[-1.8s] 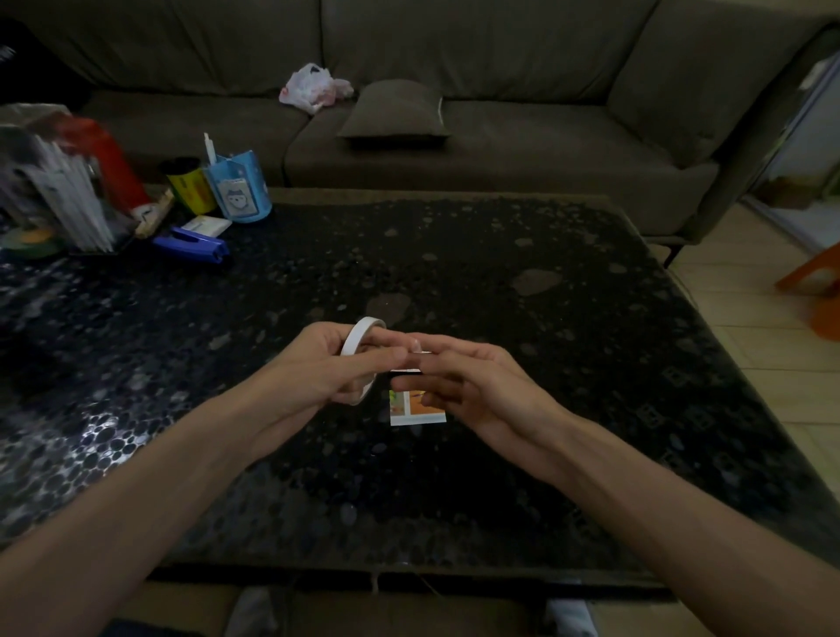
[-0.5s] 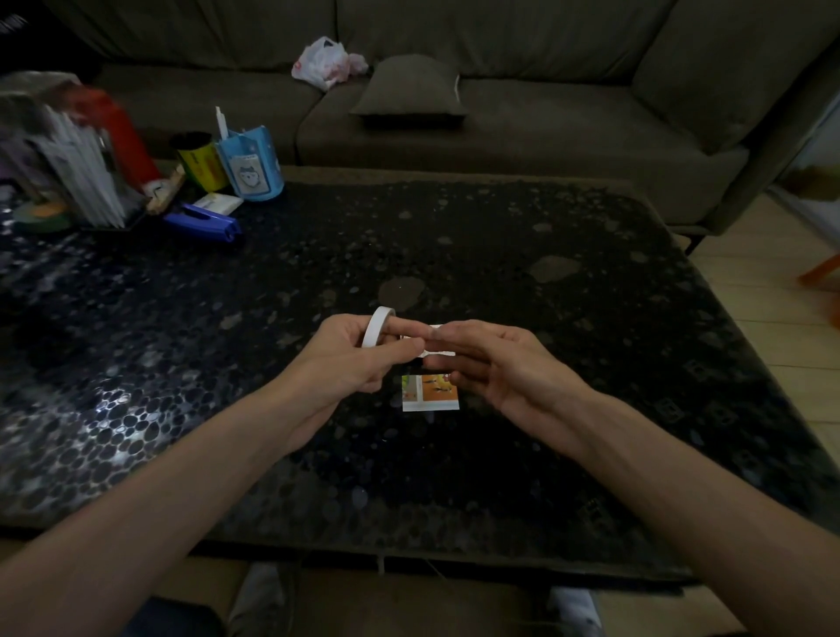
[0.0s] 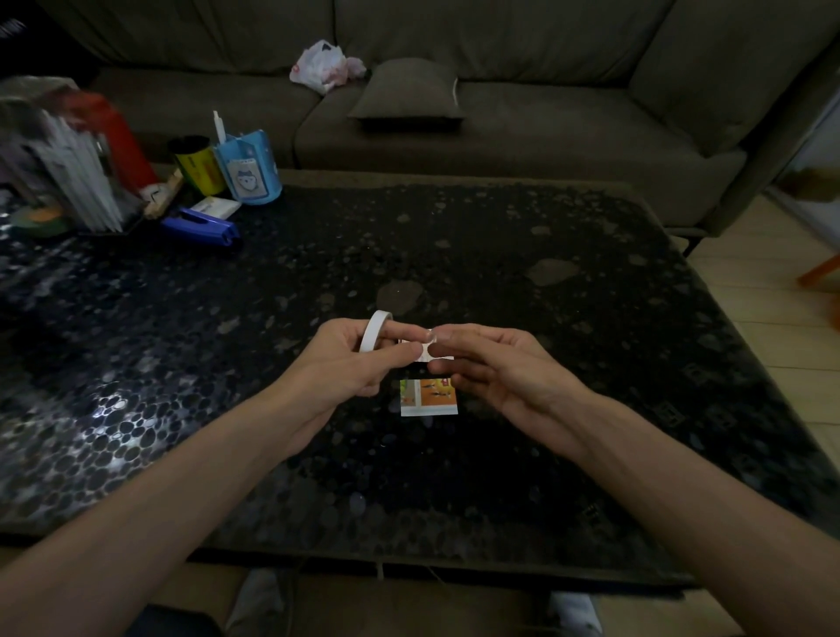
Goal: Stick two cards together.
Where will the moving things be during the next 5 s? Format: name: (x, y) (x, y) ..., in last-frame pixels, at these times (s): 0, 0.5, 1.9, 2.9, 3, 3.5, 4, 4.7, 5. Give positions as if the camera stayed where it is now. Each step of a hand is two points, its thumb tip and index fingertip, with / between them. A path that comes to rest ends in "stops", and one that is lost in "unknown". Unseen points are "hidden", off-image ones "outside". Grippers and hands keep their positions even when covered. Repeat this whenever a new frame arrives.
white double-sided tape roll: (373, 340) (375, 357) (351, 388) (360, 389) stops
small piece of double-sided tape: (429, 336) (433, 356) hidden hidden hidden hidden hidden hidden hidden
left hand: (420, 344)/(426, 338) (411, 365)/(427, 356) (395, 431)/(397, 417) (400, 426)/(371, 436) (402, 425)/(368, 433) (406, 417)/(388, 421) (404, 418)/(384, 424) (405, 415)/(382, 422) (400, 416)/(390, 412)
right hand: (435, 336)/(425, 336) (437, 354)/(434, 353) (434, 376)/(430, 376) (413, 386)/(425, 390) (411, 386)/(425, 391) (407, 386)/(424, 394) (419, 378)/(434, 399) (410, 385)/(441, 391) (423, 389)/(444, 384)

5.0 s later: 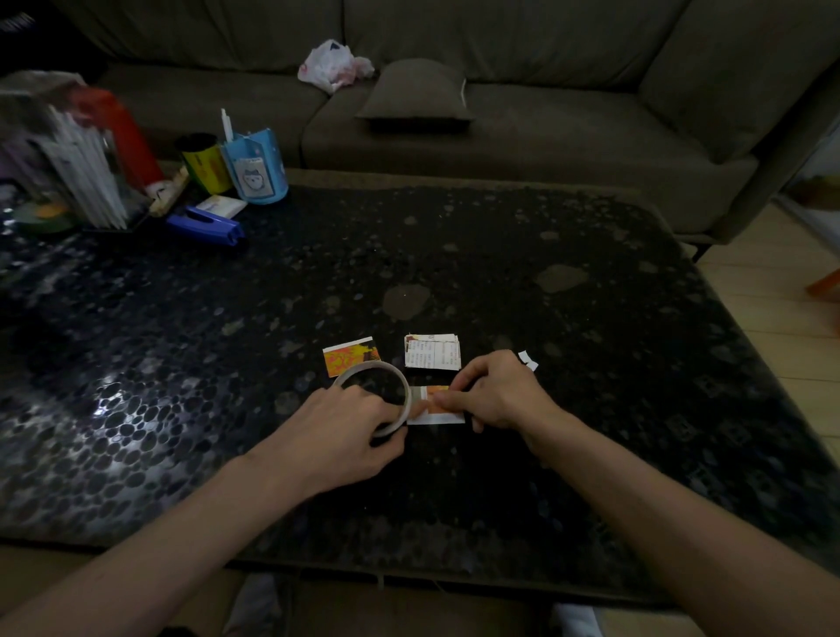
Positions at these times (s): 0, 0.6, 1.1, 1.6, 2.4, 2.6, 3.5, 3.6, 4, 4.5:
white double-sided tape roll: (370, 398) (355, 395) (359, 390) (360, 382) (344, 356) (349, 357) (356, 391) (355, 392) (357, 395) (360, 400)
white card with printed text: (432, 352) (432, 352) (432, 352) (432, 350) (407, 359) (411, 362) (434, 400) (434, 403) stops
left hand: (406, 424)/(395, 419) (390, 417)/(384, 419) (395, 411)/(374, 420) (401, 407)/(410, 398) (385, 338)/(387, 362) (390, 353)/(390, 359) (383, 424)/(374, 420) (381, 424)/(368, 424) (380, 429)/(382, 419) (381, 430)/(392, 424)
right hand: (429, 396)/(451, 391) (441, 392)/(454, 392) (437, 374)/(451, 371) (445, 355)/(440, 342) (434, 381)/(419, 361) (433, 353)/(429, 326) (437, 382)/(438, 375) stops

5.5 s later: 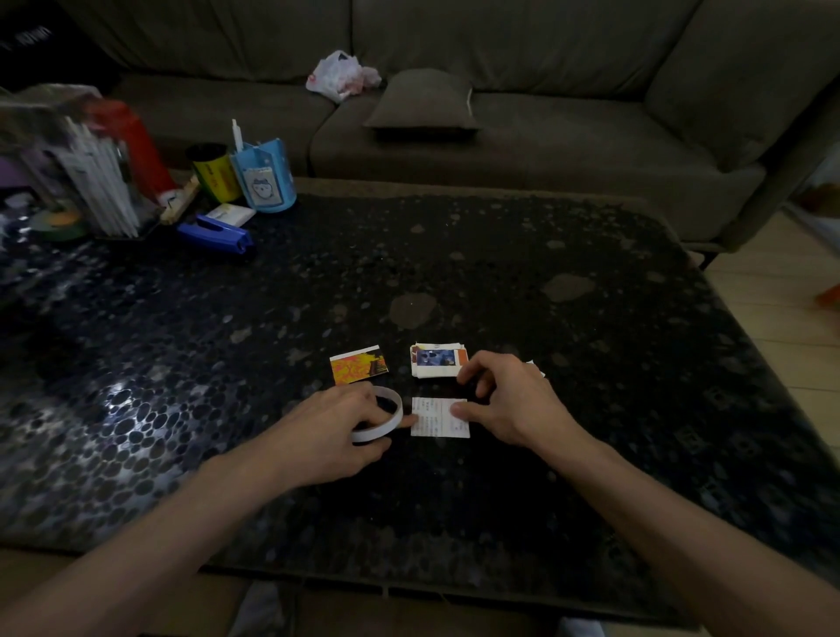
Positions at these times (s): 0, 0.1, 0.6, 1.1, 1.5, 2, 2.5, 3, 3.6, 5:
white double-sided tape roll: (369, 414) (370, 414) (371, 399) (379, 391) (376, 364) (383, 358) (396, 387) (360, 363) (340, 353) (337, 354)
white card with printed text: (441, 418) (441, 418) (441, 418) (433, 417) (424, 377) (434, 351) (449, 336) (435, 344) (431, 345) (435, 351)
left hand: (389, 440)/(396, 437) (390, 439)/(394, 437) (407, 424)/(425, 405) (427, 419)/(426, 395) (416, 371)/(404, 398) (426, 350)/(432, 372) (453, 403)/(433, 307) (448, 352)/(425, 310) (421, 341)/(430, 335) (427, 341)/(433, 343)
right hand: (451, 406)/(456, 379) (452, 410)/(455, 383) (440, 427)/(451, 387) (429, 425)/(438, 389) (428, 368)/(424, 371) (442, 343)/(435, 339) (457, 330)/(453, 319) (444, 339)/(437, 330) (436, 343)/(431, 331) (445, 335)/(440, 335)

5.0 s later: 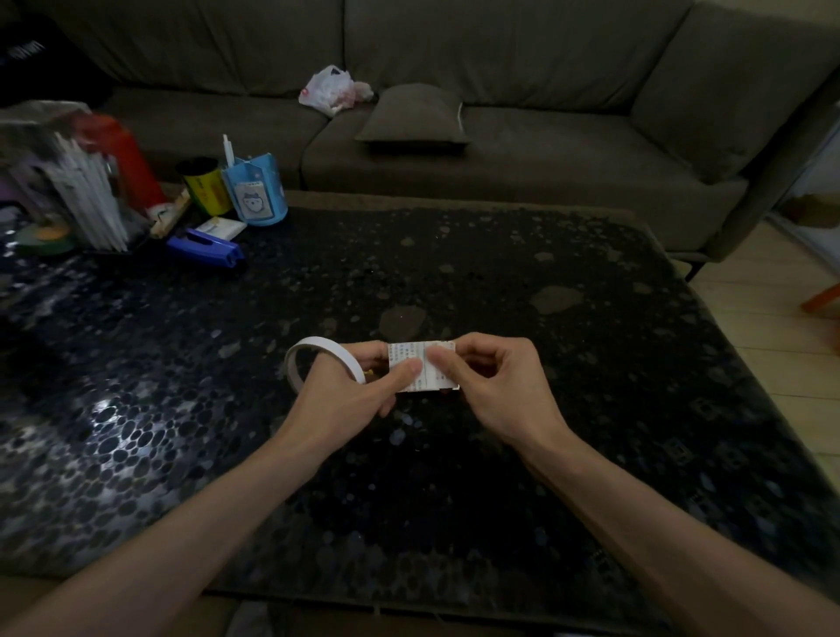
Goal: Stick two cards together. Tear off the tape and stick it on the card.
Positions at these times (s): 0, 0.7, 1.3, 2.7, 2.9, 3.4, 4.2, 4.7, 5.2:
white double-sided tape roll: (324, 370) (305, 364) (241, 367) (428, 363) (416, 348) (412, 347) (418, 351) (422, 360) (426, 370)
white card with printed text: (423, 366) (417, 360) (337, 379) (332, 381) (332, 381) (332, 381) (332, 381) (332, 381) hidden
left hand: (414, 356)/(420, 358) (398, 350)/(400, 359) (317, 370)/(293, 348) (432, 378)/(453, 385) (426, 366)/(445, 374) (424, 369)/(442, 378) (422, 356)/(425, 386) (423, 359)/(421, 399) (415, 345)/(435, 379)
right hand: (433, 350)/(428, 350) (429, 350)/(426, 342) (433, 357)/(430, 340) (434, 339)/(435, 320) (429, 351)/(428, 323) (432, 353)/(431, 330) (429, 358)/(430, 336) (428, 361)/(428, 360) (439, 352)/(426, 325)

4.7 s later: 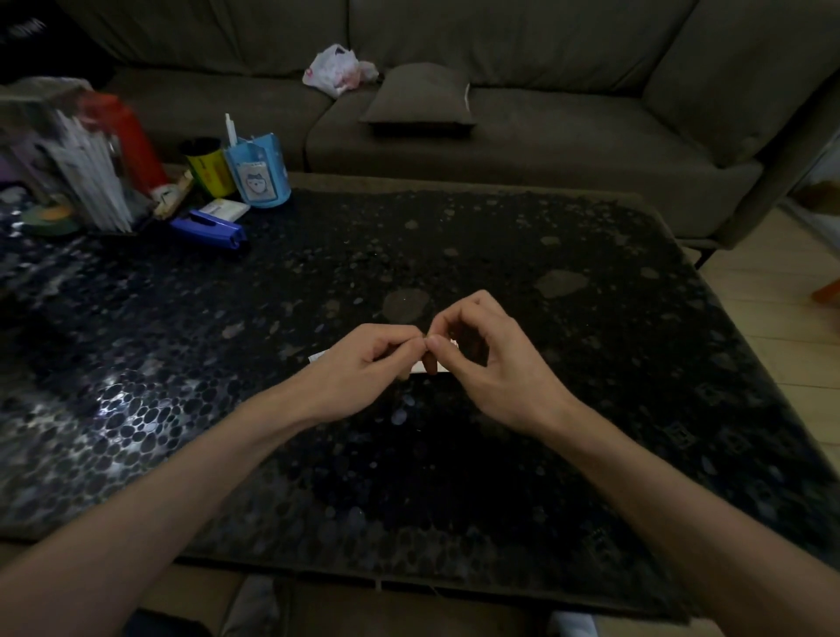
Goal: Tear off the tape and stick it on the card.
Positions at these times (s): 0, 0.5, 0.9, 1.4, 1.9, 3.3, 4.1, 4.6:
white double-sided tape roll: (423, 340) (427, 349) (419, 364) (359, 321) (355, 312) (366, 317) (379, 317) (366, 315)
small piece of double-sided tape: hidden (421, 304) (425, 309) (437, 314) (414, 299) (444, 316) (447, 310) (423, 299)
left hand: (425, 339)/(422, 378) (416, 324)/(436, 358) (434, 346)/(448, 378) (416, 319)/(418, 306) (409, 304)/(411, 298) (414, 308)/(416, 311) (428, 316)/(432, 319) (417, 302)/(419, 299)
right hand: (430, 341)/(430, 340) (440, 332)/(428, 305) (437, 341)/(431, 312) (449, 342)/(435, 313) (439, 344)/(417, 299) (451, 311)/(443, 309) (452, 317)/(447, 307) (446, 323)/(428, 298)

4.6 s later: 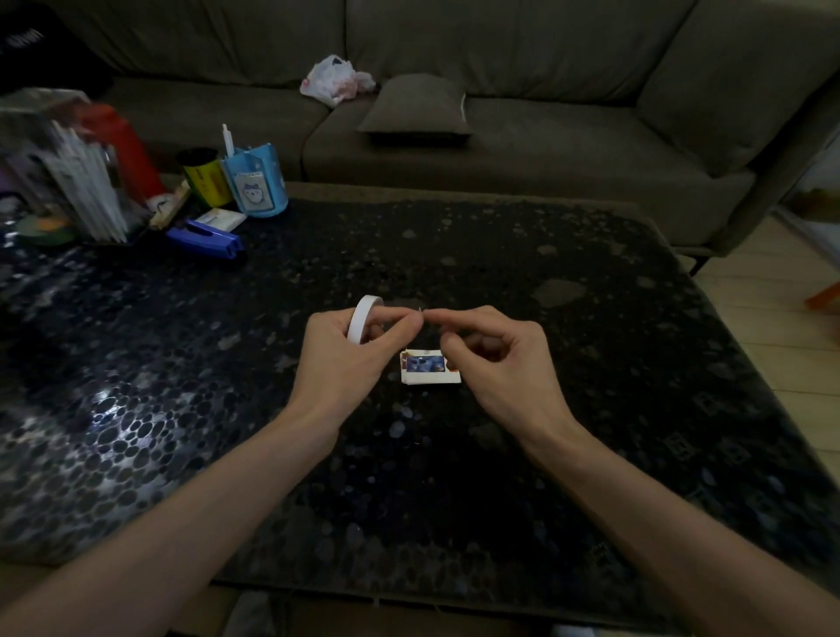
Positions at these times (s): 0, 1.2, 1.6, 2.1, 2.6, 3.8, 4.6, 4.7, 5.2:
left hand: (415, 315)/(417, 311) (409, 320)/(416, 327) (406, 317)/(415, 323) (406, 319)/(413, 325) (407, 317)/(414, 324) (411, 318)/(415, 326) (406, 325)/(410, 330) (408, 327)/(412, 332) (412, 332)/(417, 338)
right hand: (445, 336)/(426, 311) (437, 344)/(419, 309) (437, 344)/(419, 311) (435, 346)/(416, 312) (434, 347)/(416, 311) (435, 342)/(417, 312) (429, 349)/(412, 316) (431, 345)/(415, 319) (431, 342)/(423, 326)

